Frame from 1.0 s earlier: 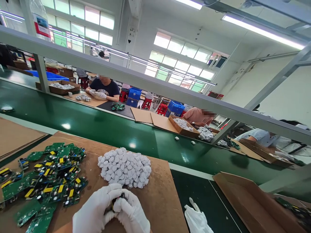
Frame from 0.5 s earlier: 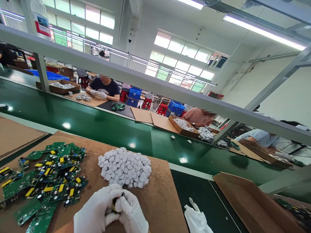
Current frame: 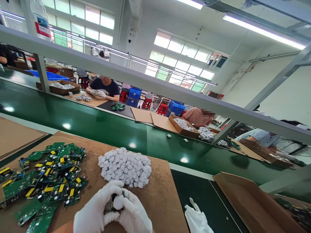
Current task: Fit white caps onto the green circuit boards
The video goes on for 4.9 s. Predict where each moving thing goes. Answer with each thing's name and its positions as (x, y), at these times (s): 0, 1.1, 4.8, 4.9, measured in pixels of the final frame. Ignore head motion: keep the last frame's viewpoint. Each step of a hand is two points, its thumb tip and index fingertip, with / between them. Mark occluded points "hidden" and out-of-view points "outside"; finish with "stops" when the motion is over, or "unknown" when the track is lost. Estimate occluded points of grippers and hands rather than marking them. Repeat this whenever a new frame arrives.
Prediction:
green circuit board: (114, 203) (114, 203) (82, 133) (82, 133)
white cap: hidden (119, 202) (82, 131) (82, 131)

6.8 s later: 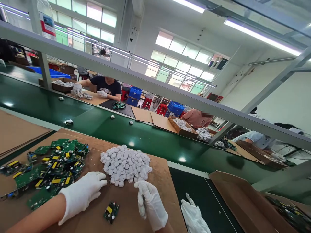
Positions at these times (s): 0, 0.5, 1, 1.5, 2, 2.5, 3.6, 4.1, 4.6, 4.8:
green circuit board: (111, 212) (113, 212) (117, 209) (117, 207) (116, 208) (117, 208) (116, 209) (122, 204) (125, 190) (122, 191)
white cap: (138, 185) (132, 193) (130, 207) (127, 201) (129, 200) (124, 203) (121, 206) (124, 204) (129, 189) (126, 189)
left hand: (93, 193)/(105, 187) (101, 225)/(114, 200) (113, 219)/(117, 196) (111, 217)/(118, 197) (110, 215)/(116, 202) (111, 213)/(117, 201) (111, 216)/(118, 201) (115, 208)/(125, 194) (119, 194)/(129, 178) (117, 190)/(128, 177)
right hand: (141, 179)/(134, 183) (130, 191)/(126, 184) (129, 202)/(128, 210) (123, 201)/(123, 203) (123, 197)/(123, 197) (121, 203)/(123, 193) (119, 207)/(117, 206) (123, 201)/(120, 196) (126, 186)/(121, 181) (126, 183)/(121, 178)

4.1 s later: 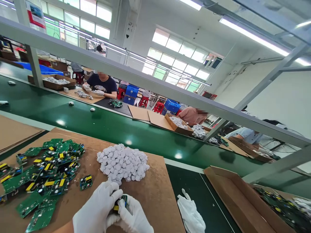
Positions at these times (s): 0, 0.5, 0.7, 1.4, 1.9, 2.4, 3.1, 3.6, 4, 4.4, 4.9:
green circuit board: (120, 204) (126, 192) (124, 191) (121, 180) (129, 184) (125, 181) (128, 181) (130, 179) (129, 181) (128, 181) (126, 182)
white cap: (122, 203) (131, 191) (128, 189) (123, 181) (131, 184) (126, 180) (129, 178) (130, 177) (128, 179) (126, 182) (126, 184)
left hand: (113, 208)/(122, 194) (116, 194)/(126, 178) (114, 189)/(125, 176) (114, 188)/(125, 178) (116, 193)/(127, 180) (116, 190)/(120, 174) (117, 188)/(123, 177) (116, 190)/(122, 179) (114, 189)/(122, 174) stops
right hand: (120, 200)/(117, 196) (123, 185)/(119, 181) (123, 182)/(118, 178) (120, 189)/(117, 186) (125, 180)/(120, 190) (120, 182)/(114, 180) (123, 181)/(116, 178) (127, 179)/(116, 179) (126, 178)/(120, 173) (120, 181)/(117, 177) (120, 182)/(116, 179)

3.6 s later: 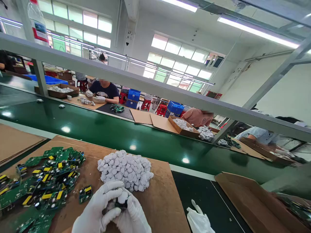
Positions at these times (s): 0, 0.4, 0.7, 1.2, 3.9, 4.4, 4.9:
green circuit board: hidden hidden hidden hidden (112, 145) (52, 134) (52, 134)
white cap: hidden hidden hidden hidden (112, 143) (51, 132) (51, 132)
left hand: (116, 203)/(122, 191) (114, 202)/(123, 185) (113, 201)/(124, 187) (113, 201)/(122, 187) (118, 138)/(116, 136) (92, 180)/(93, 178) unknown
right hand: (127, 191)/(116, 190) (127, 190)/(120, 184) (121, 193)/(117, 188) (120, 193)/(117, 190) unknown

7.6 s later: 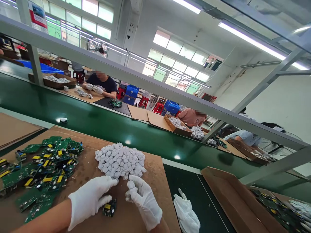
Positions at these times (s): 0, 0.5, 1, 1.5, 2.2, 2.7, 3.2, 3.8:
green circuit board: (109, 207) (112, 204) (113, 203) (113, 202) (112, 203) (112, 203) (115, 198) (116, 188)
white cap: (131, 185) (128, 189) (123, 195) (121, 193) (117, 198) (116, 198) (118, 196) (119, 189)
left hand: (107, 197)/(119, 186) (107, 211)/(112, 198) (107, 209)/(112, 199) (106, 208)/(112, 197) (108, 207)/(111, 199) (107, 209)/(111, 198) (110, 200)/(118, 190) (111, 190)/(124, 179)
right hand: (128, 182)/(127, 177) (126, 187)/(123, 184) (124, 188)/(121, 186) (119, 192)/(118, 187) (117, 202)/(113, 197) (118, 202)/(113, 196) (119, 190)/(117, 181) (118, 180)/(116, 183)

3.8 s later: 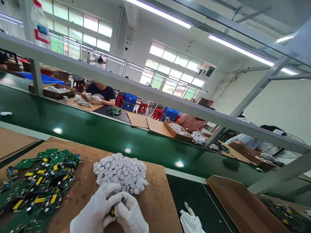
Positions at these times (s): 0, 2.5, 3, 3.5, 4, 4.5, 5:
green circuit board: (116, 207) (113, 208) (114, 208) (114, 207) (117, 207) (115, 202) (116, 201)
left hand: (110, 210)/(124, 196) (117, 212)/(122, 196) (117, 215)/(123, 198) (110, 214)/(120, 195) (116, 217)/(123, 204) (120, 202)/(122, 194) (121, 202)/(124, 195)

